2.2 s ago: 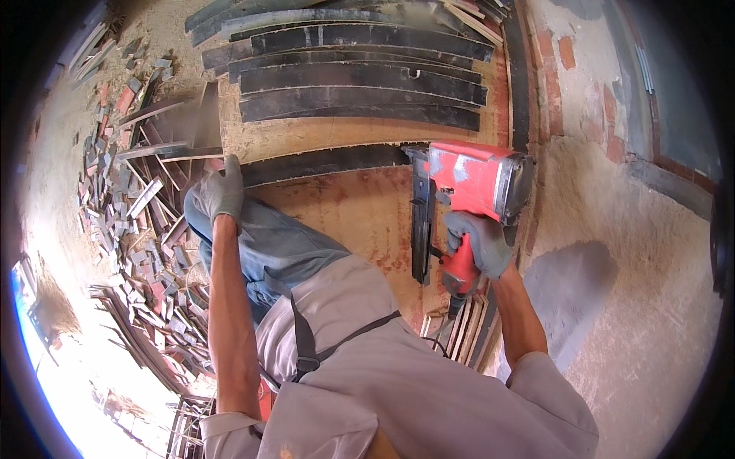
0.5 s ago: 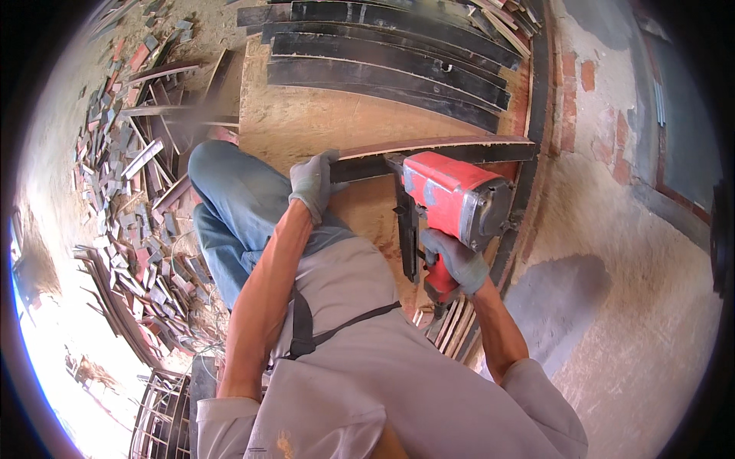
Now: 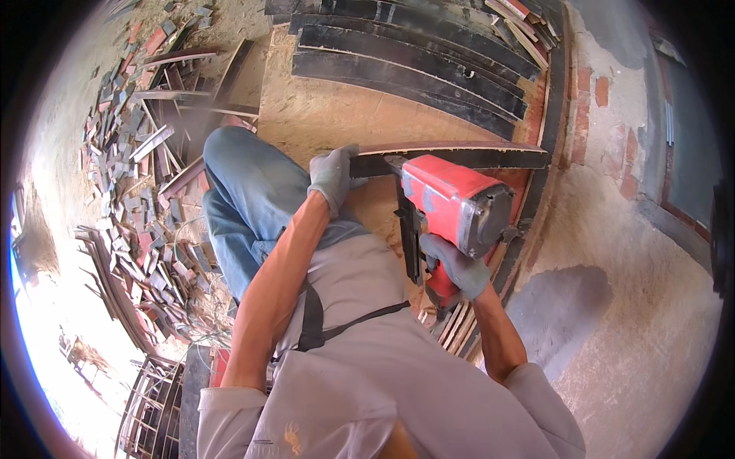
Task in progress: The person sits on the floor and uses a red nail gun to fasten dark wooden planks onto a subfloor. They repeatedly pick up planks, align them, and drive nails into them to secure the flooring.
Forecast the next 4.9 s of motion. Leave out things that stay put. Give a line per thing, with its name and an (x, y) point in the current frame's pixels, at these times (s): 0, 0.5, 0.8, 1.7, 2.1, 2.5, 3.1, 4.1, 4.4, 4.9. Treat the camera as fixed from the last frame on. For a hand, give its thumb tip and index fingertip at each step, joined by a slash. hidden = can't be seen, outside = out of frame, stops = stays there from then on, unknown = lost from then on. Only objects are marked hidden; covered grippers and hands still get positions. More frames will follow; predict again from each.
red nail gun: (446, 218) (442, 223) (422, 225) (398, 211) stops
dark and maroon plank pair: (446, 156) (442, 156) (354, 129) (215, 115) (170, 117) stops
dark plank with pale edge: (408, 75) (408, 75) (408, 75) (403, 93) (391, 133) (394, 133) (353, 126) (372, 130) (384, 132) (351, 124)
dark plank with white marks: (413, 53) (413, 53) (413, 53) (413, 53) (413, 53) (423, 96) (432, 118) (424, 148) (574, 193) (432, 111)
left hand: (354, 147)/(357, 151) (345, 140)/(350, 148) (218, 135)/(223, 124) (285, 69)/(266, 50) (279, 105)/(263, 97) (285, 107)/(259, 102) (274, 105)/(256, 110) (261, 105)/(261, 107) stops
right hand: (428, 237)/(429, 246) (416, 251)/(422, 238) (405, 242)/(433, 215) (494, 140)/(496, 134) (494, 130)/(507, 113) (500, 136)/(510, 119) (529, 165)/(522, 157) (538, 186)/(529, 174) (582, 181)/(581, 167) (433, 145)/(462, 105)

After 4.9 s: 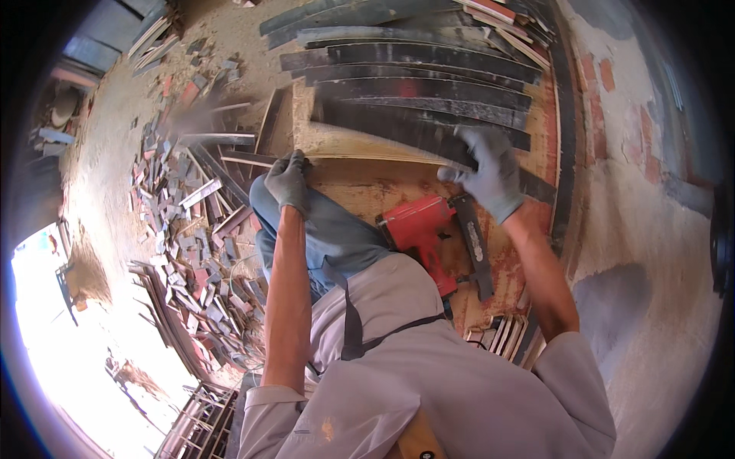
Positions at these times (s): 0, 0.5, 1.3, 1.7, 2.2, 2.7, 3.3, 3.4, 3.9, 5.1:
red nail gun: (430, 233) (430, 233) (430, 233) (430, 233) (430, 233) (430, 233) (430, 233) (430, 233) (430, 233) (553, 243)
dark plank with pale edge: (379, 160) hidden hidden hidden (421, 163) (421, 163) (412, 159) (414, 157) (429, 159) (429, 157)
dark plank with white marks: (434, 140) (425, 170) (431, 169) (428, 169) (432, 170) (431, 170) (418, 166) (422, 163) (447, 150) (436, 160)
left hand: (297, 151)/(298, 152) (297, 151)/(299, 154) (298, 158)/(293, 154) (296, 158)/(291, 154) (297, 163)/(290, 157) (298, 165)/(291, 157) (286, 161)/(278, 153) (295, 157)/(289, 142) (420, 162)/(418, 158) (418, 156)/(415, 155)
right hand: (447, 169)/(465, 127) (417, 179)/(417, 152) (516, 182)/(519, 175) (516, 183)/(517, 179) (515, 186)/(518, 180) (517, 185)/(517, 182) (508, 180)/(511, 176) (509, 180)/(511, 176) (510, 178)/(511, 175) (528, 261)/(528, 264)

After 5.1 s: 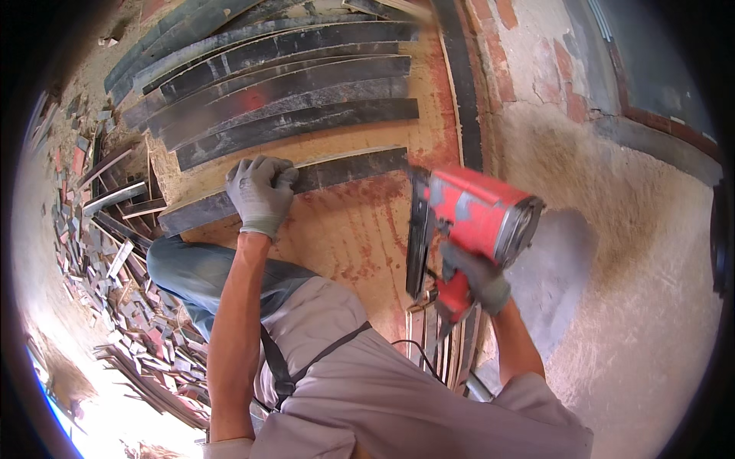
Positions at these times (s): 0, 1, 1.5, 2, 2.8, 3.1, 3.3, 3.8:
red nail gun: (465, 229) (442, 207) (414, 208) (416, 211) (415, 221) (414, 219) (417, 221) (393, 229)
dark plank with pale edge: (301, 165) (292, 166) hidden hidden (319, 188) (315, 191) (315, 187) (308, 191)
dark plank with white marks: (299, 180) (286, 182) (253, 195) (260, 200) (323, 205) (320, 207) (319, 201) (311, 206)
left hand: (288, 169)/(285, 168) (292, 169)/(288, 169) (294, 170)/(289, 169) (209, 181)/(191, 185) (229, 203)/(236, 209) (230, 204)/(237, 207) (230, 202)/(239, 205) (250, 201)/(261, 206)
right hand: (441, 252)/(443, 252) (430, 226)/(435, 230) (402, 234)/(410, 241) (402, 232)/(408, 242) (401, 247)/(407, 261) (399, 248)/(405, 262) (397, 247)/(401, 260) (373, 259)/(380, 272)

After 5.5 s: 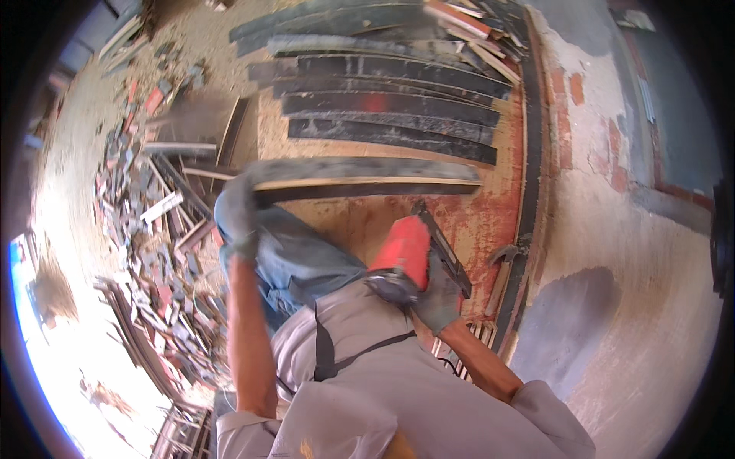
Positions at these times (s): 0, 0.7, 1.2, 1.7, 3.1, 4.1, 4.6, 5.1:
red nail gun: (413, 262) (394, 259) stops
dark plank with pale edge: (365, 171) (186, 164) stops
dark plank with white marks: (365, 188) (183, 165) stops
dark wooden plank: (393, 133) (380, 139) (386, 166) (382, 161) hidden (374, 179) stops
glossy black plank: (390, 104) (390, 104) (390, 104) (415, 127) (388, 190) (373, 194) stops
left hand: (244, 189)/(244, 176) (263, 159)/(244, 133) (282, 165)/(282, 154) (285, 158)/(275, 145) (274, 169)/(272, 152) (259, 179)/(252, 171) (254, 179)/(247, 173) (283, 170)/(275, 153)
right hand: (407, 279)/(420, 252) (483, 164)/(488, 142) (498, 149)/(502, 133) (508, 156)/(511, 149) (501, 209)/(495, 204) (479, 201)/(480, 197) stops

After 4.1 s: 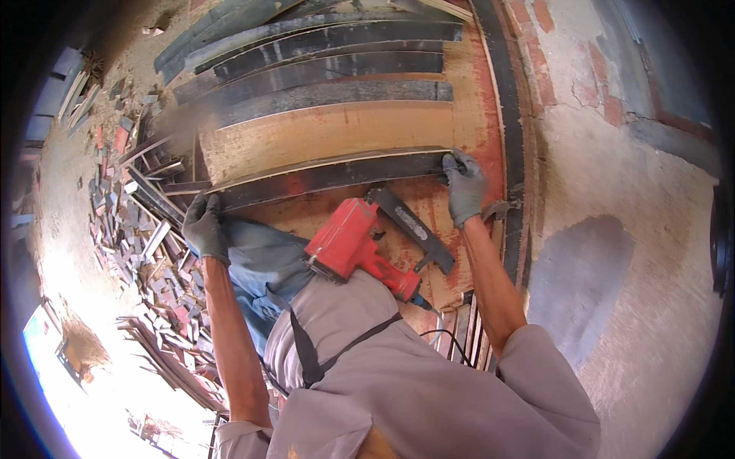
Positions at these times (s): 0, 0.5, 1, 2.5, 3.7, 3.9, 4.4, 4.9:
red nail gun: (364, 243) (364, 243) (364, 243) (363, 240) (486, 201) (467, 198) (439, 200) (442, 204)
dark wooden plank: (331, 160) (332, 158) (333, 158) (351, 154) (349, 153) hidden hidden hidden
left hand: (214, 197)/(207, 191) (210, 198)/(203, 194) (227, 185)/(214, 171) (339, 162)/(337, 160) (340, 158)/(339, 157) (340, 157)/(339, 156) (342, 157)/(340, 157) (221, 173)/(205, 191)
right hand: (449, 157)/(450, 151) (448, 157)/(451, 150) (447, 156)/(449, 152) (353, 267)/(380, 226) (474, 220)/(480, 232) (456, 220)/(460, 227) (431, 224)/(439, 236) (431, 228)/(440, 239)

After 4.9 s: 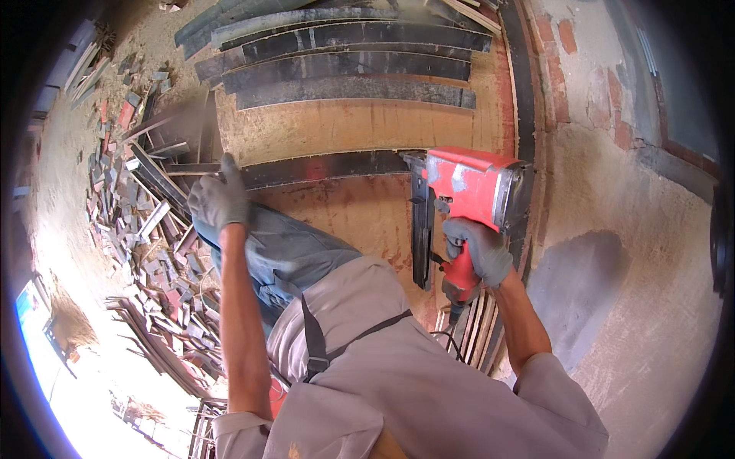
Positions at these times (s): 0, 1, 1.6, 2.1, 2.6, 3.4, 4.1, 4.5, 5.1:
red nail gun: (463, 208) (469, 224) (448, 226) (426, 229) (418, 228) (378, 226) stops
dark wooden plank: hidden (398, 152) (419, 155) (416, 155) (415, 153) (104, 193) hidden hidden hidden
glossy black plank: (339, 165) (399, 169) (419, 170) (418, 167) (418, 165) (109, 192) hidden hidden hidden
dusty grey-black plank: (356, 90) (356, 90) (356, 90) (356, 90) (356, 90) (356, 90) (341, 94) (349, 117) (348, 128)
streaked black plank: (349, 64) (349, 64) (349, 64) (349, 64) (349, 64) (349, 64) (400, 79) (434, 77) (407, 129)
left hand: (238, 154)/(218, 172) (295, 174)/(302, 178) (327, 186)/(327, 179) (322, 178)/(331, 183) (320, 176)/(331, 182) (139, 254)/(131, 251) (263, 118)/(249, 81) (251, 151)/(245, 142) (247, 162)/(231, 142)
right hand: (449, 229)/(458, 241) (451, 243)/(457, 259) (429, 247)/(432, 262) (407, 248)/(409, 258) (398, 260)/(401, 245) (452, 100)/(461, 79) (533, 115)/(522, 104) (567, 162)/(558, 152) (542, 159)/(529, 150)

